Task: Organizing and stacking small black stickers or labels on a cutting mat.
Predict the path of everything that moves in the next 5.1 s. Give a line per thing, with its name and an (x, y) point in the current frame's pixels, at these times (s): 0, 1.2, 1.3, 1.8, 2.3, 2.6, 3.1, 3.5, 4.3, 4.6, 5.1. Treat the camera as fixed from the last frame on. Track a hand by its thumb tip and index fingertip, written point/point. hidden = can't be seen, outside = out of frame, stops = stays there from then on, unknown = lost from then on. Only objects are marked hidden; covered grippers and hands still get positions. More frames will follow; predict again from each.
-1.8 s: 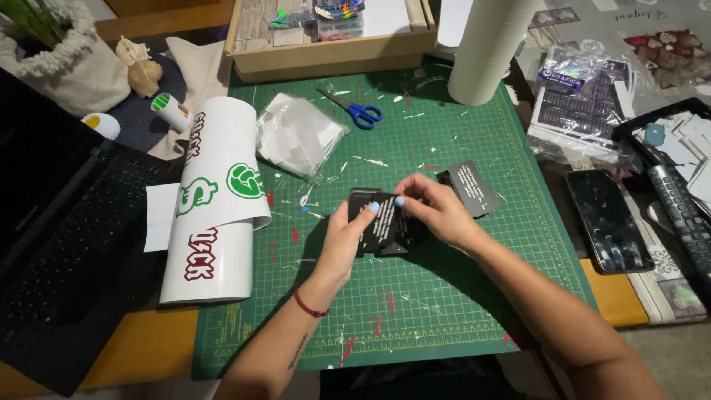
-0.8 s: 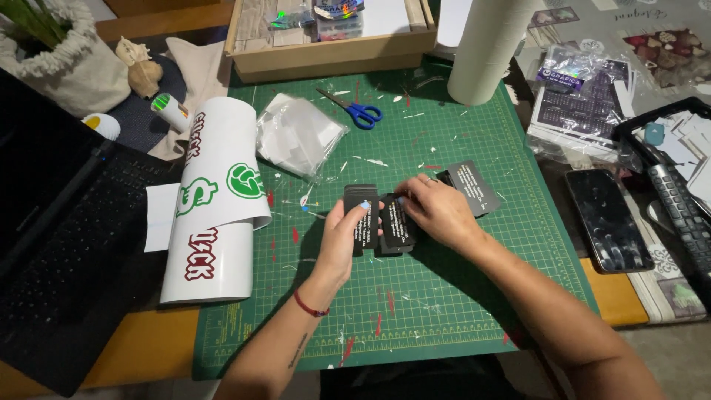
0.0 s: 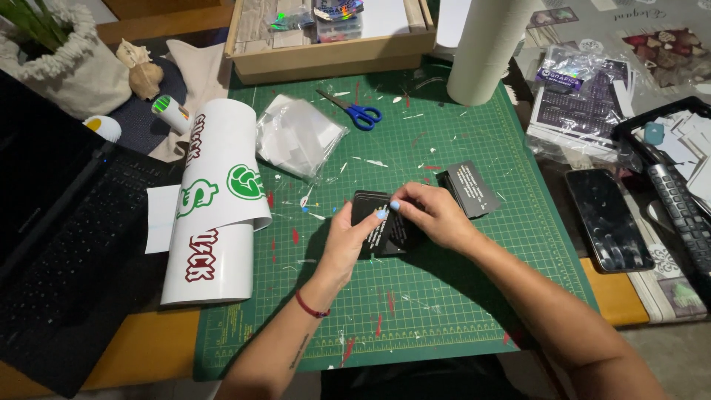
black card with white text: (373, 223) (397, 222) (398, 223) (400, 233) (400, 233) (400, 233) (400, 233) (400, 233) hidden hidden hidden
black card with white text: hidden (359, 221) (360, 220) (367, 222) (375, 224) (383, 215) (401, 193) (402, 199) (406, 209) (399, 222) (393, 228)
left hand: (387, 213)/(379, 201) (362, 201)/(365, 201) (363, 202)/(366, 202) (376, 208)/(371, 198) (388, 215)/(380, 203) (380, 209)/(377, 201) (383, 206)/(378, 203) (381, 207)/(377, 203) (362, 200)/(364, 199) stops
right hand: (394, 205)/(392, 204) (404, 207)/(397, 191) (404, 208)/(399, 192) (390, 212)/(391, 196) (392, 209)/(393, 212) (402, 193)/(400, 199) (420, 175)/(406, 173) (417, 177)/(406, 173) (414, 186)/(404, 185) (407, 201)/(404, 194) (388, 262)/(378, 200)

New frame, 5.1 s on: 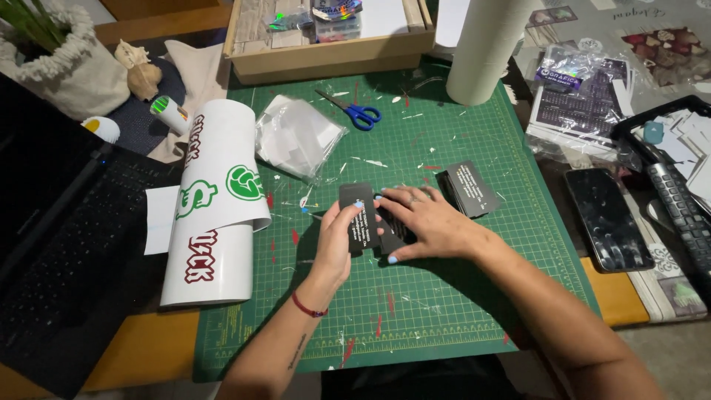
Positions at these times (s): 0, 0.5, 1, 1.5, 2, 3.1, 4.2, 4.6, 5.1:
black card with white text: (360, 222) (362, 221) (369, 222) (376, 225) (400, 190) (397, 223) (397, 223) (397, 223) hidden
black card with white text: hidden hidden hidden hidden (360, 221) (369, 220) (384, 213) (412, 198) (397, 220)
left hand: (362, 205)/(366, 201) (364, 205)/(368, 204) (378, 208)/(374, 202) (390, 218)/(381, 207) (371, 203)/(365, 200) (381, 213)/(374, 200) (384, 213)/(375, 204) (367, 202)/(358, 197) (363, 206)/(363, 199)
right hand: (388, 262)/(377, 200) (393, 256)/(377, 205) (393, 216)/(383, 185) (392, 210)/(402, 212) (420, 176)/(409, 167) (401, 192)/(397, 191) (398, 203)/(397, 197) (417, 187)/(404, 173) (407, 208)/(406, 188)

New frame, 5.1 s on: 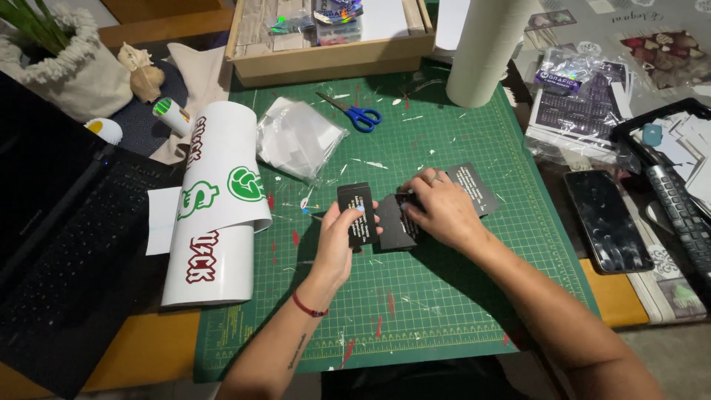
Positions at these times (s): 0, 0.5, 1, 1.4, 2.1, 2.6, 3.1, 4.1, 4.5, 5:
stack of black cards with white text: (355, 214) (366, 219) (363, 217) (365, 219) (354, 215) (365, 217) (370, 221) (358, 216) (365, 217) (368, 220)
black card with white text: (358, 219) (373, 221) (382, 215) (400, 191) (396, 220) (402, 224) (402, 224) hidden hidden hidden
black card with white text: hidden hidden hidden (366, 221) (355, 217) (368, 218) (377, 222) (398, 220) (401, 226) (401, 226)
black card with white text: hidden hidden hidden hidden hidden hidden hidden (359, 218) (366, 217) (376, 222)
left hand: (363, 207)/(363, 201) (386, 216)/(377, 205) (385, 216)/(376, 205) (385, 214)/(374, 207) (367, 205)/(363, 200) (377, 211)/(376, 203) (388, 219)/(380, 204) (368, 203)/(365, 200) (376, 208)/(375, 202) (387, 217)/(379, 204)
right hand: (407, 209)/(406, 190) (395, 204)/(401, 205) (401, 197)/(404, 198) (415, 181)/(412, 173) (406, 204)/(403, 190) (402, 189)/(401, 186) (395, 205)/(396, 205) (410, 200)/(406, 190) (403, 190)/(402, 186) (394, 207)/(395, 206)

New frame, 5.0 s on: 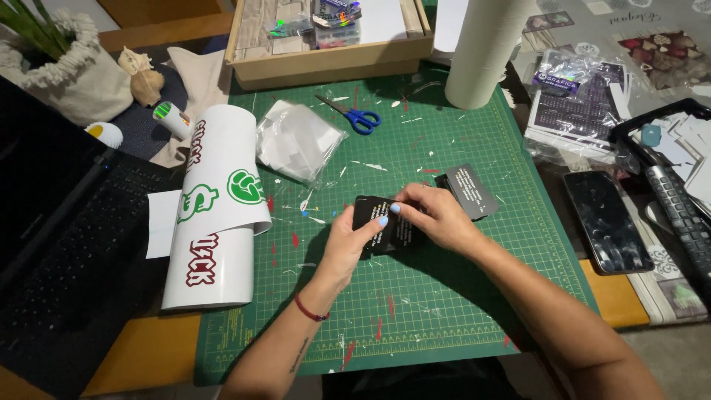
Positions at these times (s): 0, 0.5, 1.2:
black card with white text: (375, 224) (402, 190) (402, 223)
left hand: (386, 219)/(379, 206) (382, 214)/(376, 206) (373, 209)/(372, 207)
right hand: (394, 209)/(395, 208) (423, 173)/(417, 180) (406, 200)/(413, 198)

